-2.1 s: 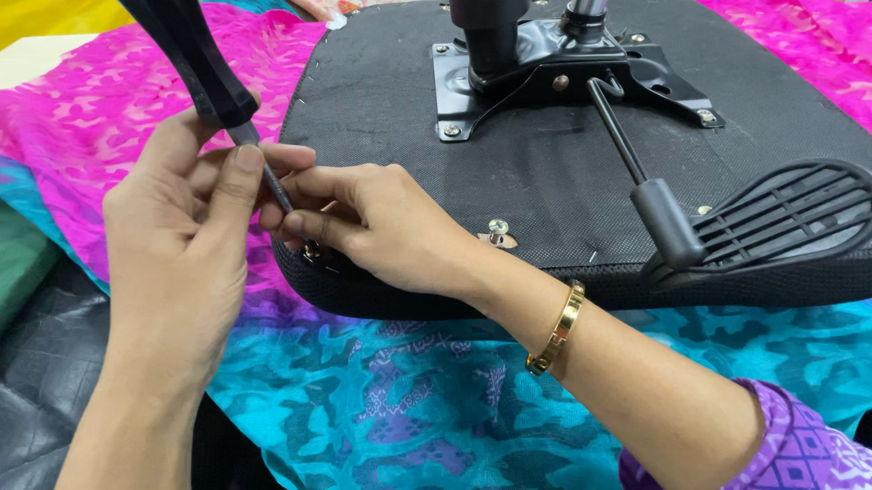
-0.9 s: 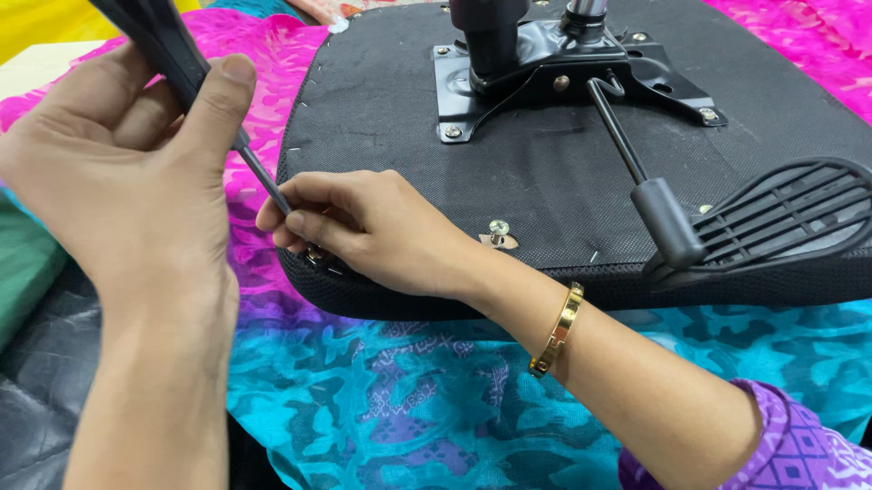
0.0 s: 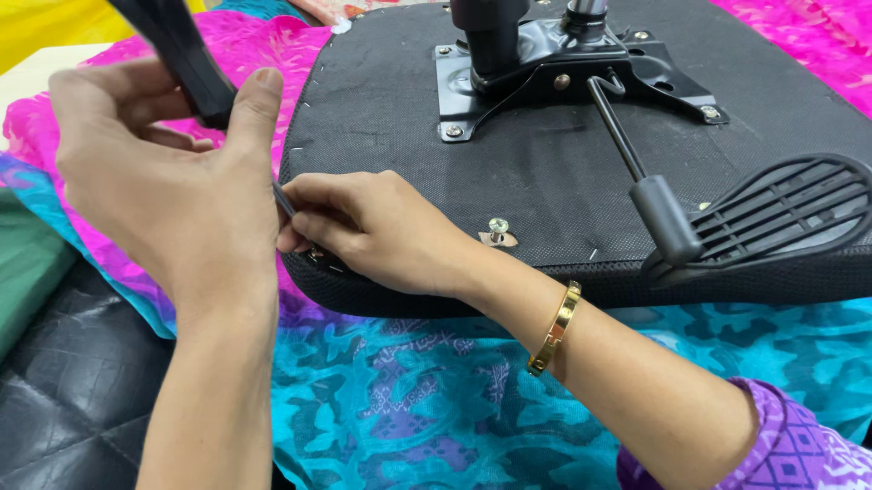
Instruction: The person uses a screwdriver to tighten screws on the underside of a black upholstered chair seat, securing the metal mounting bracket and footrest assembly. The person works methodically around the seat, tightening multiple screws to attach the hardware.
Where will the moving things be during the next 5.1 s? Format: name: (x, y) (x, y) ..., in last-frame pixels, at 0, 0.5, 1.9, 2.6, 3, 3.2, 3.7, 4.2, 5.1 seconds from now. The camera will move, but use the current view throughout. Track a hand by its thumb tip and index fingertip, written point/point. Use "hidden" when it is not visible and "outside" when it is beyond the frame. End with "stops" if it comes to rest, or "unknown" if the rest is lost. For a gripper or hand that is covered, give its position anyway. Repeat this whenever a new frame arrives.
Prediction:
black-handled screwdriver: (217, 103) (231, 102) (219, 108) (219, 118) (202, 113) (226, 109) (188, 137) (241, 99) (256, 95)
left hand: (268, 85)/(175, 99) (221, 84)/(229, 55) (229, 109)/(183, 66) (198, 99)/(203, 82) (231, 99)/(209, 76) (207, 120)/(221, 84) (277, 137)/(196, 105) (261, 124)/(217, 92) (279, 100)/(240, 57)
right hand: (295, 220)/(278, 210) (298, 221)/(281, 221) (303, 236)/(280, 226) (292, 233)/(277, 230) (283, 237)/(277, 217) (291, 232)/(285, 221) (290, 237)/(285, 225) (298, 217)/(270, 203) (302, 230)/(276, 202)

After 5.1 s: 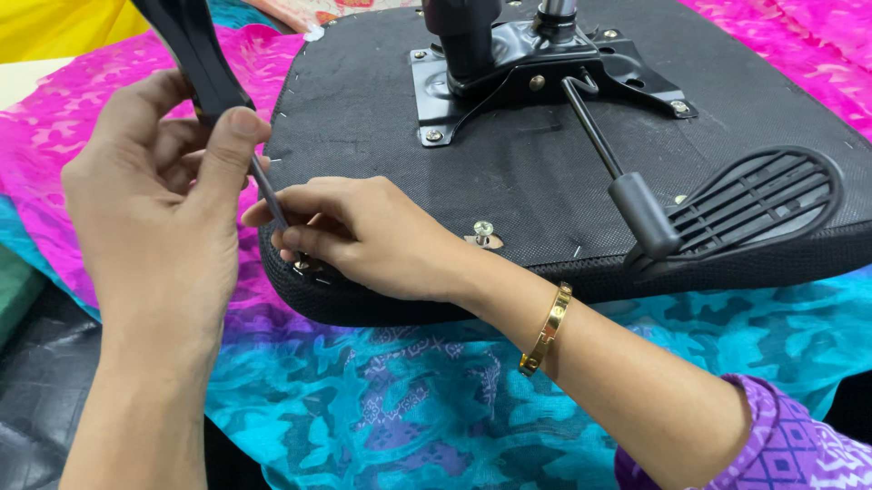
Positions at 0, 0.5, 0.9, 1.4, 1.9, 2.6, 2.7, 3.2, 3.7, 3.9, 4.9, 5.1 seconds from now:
black-handled screwdriver: (226, 106) (218, 108) (161, 143) (193, 114) (183, 136) (165, 140) (177, 139) (217, 122) (233, 109) (224, 125) (224, 113) (202, 115)
small silver screw: (301, 264) (295, 268) (288, 269) (279, 270) (267, 282) (264, 288) (264, 289) (281, 278) (289, 265) (286, 266) (287, 265) hidden
left hand: (250, 111)/(208, 68) (191, 86)/(206, 71) (238, 96)/(189, 119) (191, 121)/(174, 76) (219, 128)/(130, 98) (214, 110)/(156, 100) (201, 106)/(186, 92) (246, 165)/(174, 125) (225, 140)/(230, 94) (265, 139)/(176, 109) (255, 186)/(269, 161) (260, 190)/(238, 174)
right hand: (279, 241)/(251, 213) (277, 246)/(253, 220) (260, 259)/(240, 242) (277, 242)/(261, 248) (263, 258)/(257, 247) (252, 279)/(241, 256) (255, 268)/(267, 262) (268, 248)/(243, 242) (276, 237)/(259, 226) (274, 240)/(268, 246) (278, 249)/(294, 237) (269, 264)/(294, 245)

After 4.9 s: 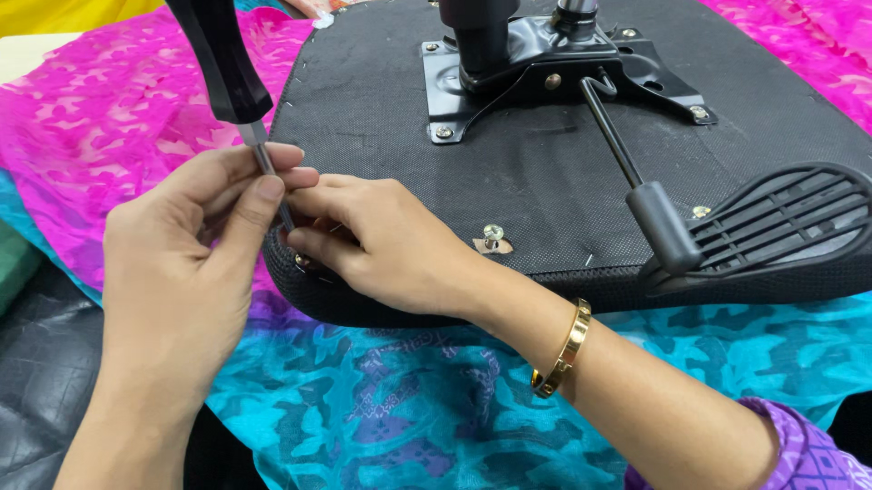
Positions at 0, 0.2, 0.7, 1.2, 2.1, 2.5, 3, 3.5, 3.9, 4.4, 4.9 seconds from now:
black-handled screwdriver: (241, 101) (218, 102) (201, 123) (240, 100) (284, 101) (217, 99) (214, 106) (171, 141) (212, 104) (262, 113) (262, 101)
left hand: (271, 177)/(286, 151) (276, 182)/(253, 164) (281, 174)/(272, 162) (280, 174)/(258, 152) (297, 189)/(283, 156) (286, 186)/(246, 161) (276, 182)/(254, 160) (278, 185)/(238, 190) (269, 181)/(276, 142) (300, 182)/(265, 176) (289, 182)/(289, 149)
right hand: (291, 242)/(308, 230) (283, 257)/(307, 238) (287, 249)/(266, 211) (286, 246)/(280, 232) (287, 243)/(278, 220) (281, 241)/(261, 210) (288, 238)/(270, 213) (291, 248)/(267, 219) (299, 245)/(277, 219) (280, 246)/(269, 226) (283, 246)/(284, 236)

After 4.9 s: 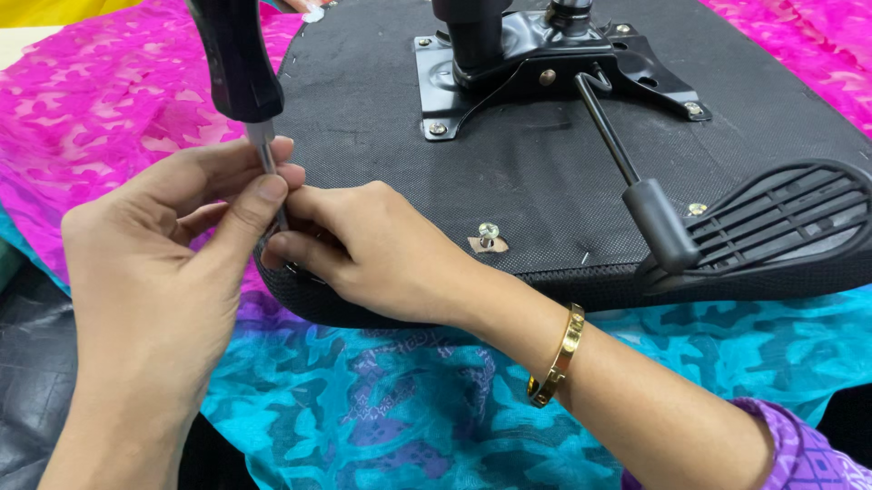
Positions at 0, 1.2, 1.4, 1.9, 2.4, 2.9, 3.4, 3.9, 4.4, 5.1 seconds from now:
black-handled screwdriver: (248, 98) (232, 88) (229, 92) (120, 139) (161, 137) (177, 126) (282, 86) (377, 41) (362, 45) (323, 74)
left hand: (277, 182)/(277, 148) (275, 168)/(249, 145) (282, 176)/(234, 139) (255, 179)/(193, 193) (248, 183)/(244, 138) (267, 175)/(227, 177) (285, 181)/(241, 160) (313, 252)/(298, 207) (308, 257)/(302, 221) (315, 236)/(284, 226)
right hand: (272, 248)/(273, 238) (268, 254)/(267, 227) (269, 252)/(260, 221) (270, 256)/(251, 222) (283, 250)/(263, 218) (265, 249)/(252, 229) (282, 234)/(264, 206) (332, 166)/(317, 192) (323, 164)/(313, 197) (323, 164)/(313, 206)

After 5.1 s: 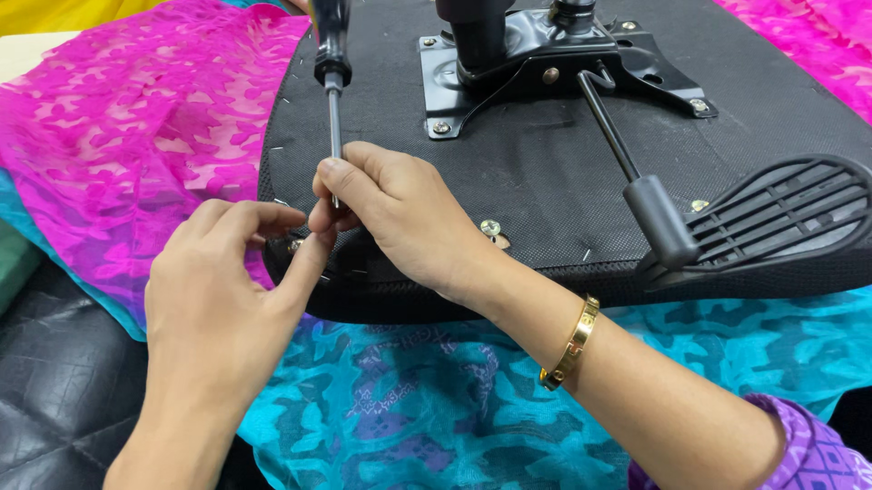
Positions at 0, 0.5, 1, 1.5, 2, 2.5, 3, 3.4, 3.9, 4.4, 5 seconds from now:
black-handled screwdriver: (332, 73) (271, 162) (243, 190) (337, 108) stops
left hand: (324, 232)/(294, 222) (325, 240)/(287, 239) (313, 246)/(307, 211) (316, 225)/(290, 233) (321, 236)/(301, 229) (315, 223)/(287, 249) (309, 219)/(285, 247) (303, 231)/(328, 206) (320, 218)/(291, 234) (316, 243)/(326, 222) (332, 225)/(310, 220)
right hand: (332, 162)/(323, 202) (332, 165)/(323, 212) (359, 146)/(336, 197) (387, 136)/(357, 167) (377, 135)/(352, 166) (364, 140)/(350, 180) (357, 138)/(349, 183) (363, 137)/(352, 180) (360, 140)/(353, 182) stops

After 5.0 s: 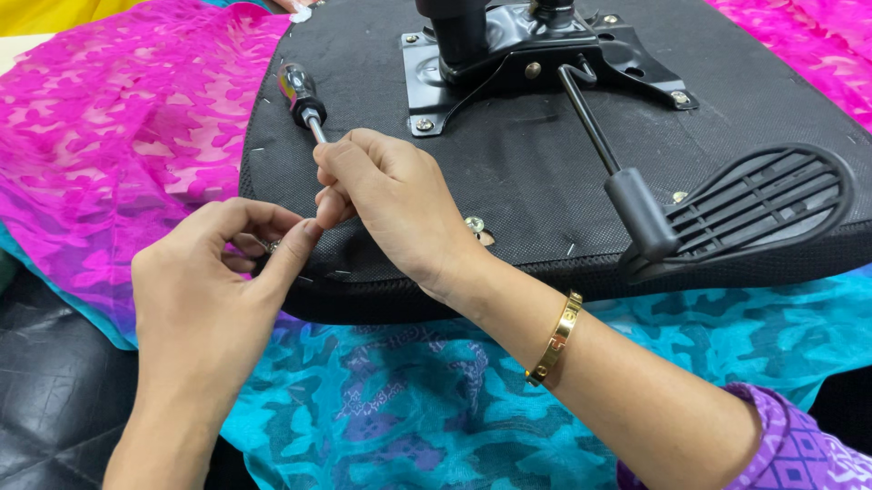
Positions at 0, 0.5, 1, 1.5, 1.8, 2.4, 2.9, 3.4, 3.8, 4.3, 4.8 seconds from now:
left hand: (310, 230)/(288, 225) (290, 228)/(266, 251) (301, 246)/(299, 227) (307, 257)/(300, 227) (279, 258)/(291, 225) (292, 254)/(274, 223) (279, 237)/(282, 224) (286, 232)/(274, 242) (284, 229)/(274, 215) (285, 231)/(278, 240) (277, 232)/(250, 242)

